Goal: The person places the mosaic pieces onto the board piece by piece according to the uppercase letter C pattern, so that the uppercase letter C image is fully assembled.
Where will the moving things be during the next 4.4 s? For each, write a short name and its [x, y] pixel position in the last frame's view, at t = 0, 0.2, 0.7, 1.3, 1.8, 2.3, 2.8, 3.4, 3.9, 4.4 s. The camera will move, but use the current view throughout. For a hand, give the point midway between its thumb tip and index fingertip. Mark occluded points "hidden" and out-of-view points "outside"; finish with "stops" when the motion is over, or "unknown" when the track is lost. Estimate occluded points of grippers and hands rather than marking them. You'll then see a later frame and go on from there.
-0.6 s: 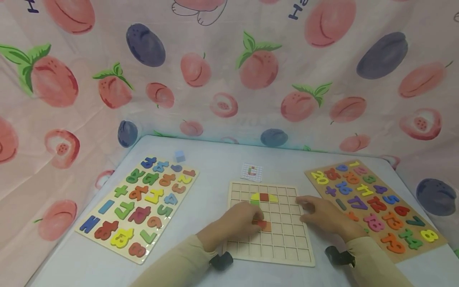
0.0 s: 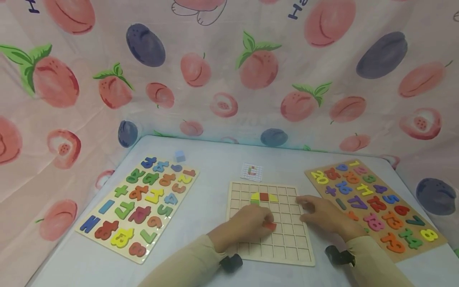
left hand: [273, 225] [275, 226] [277, 226] [277, 226] [278, 225] [278, 226] [278, 225] [276, 223] [269, 219] [264, 216]

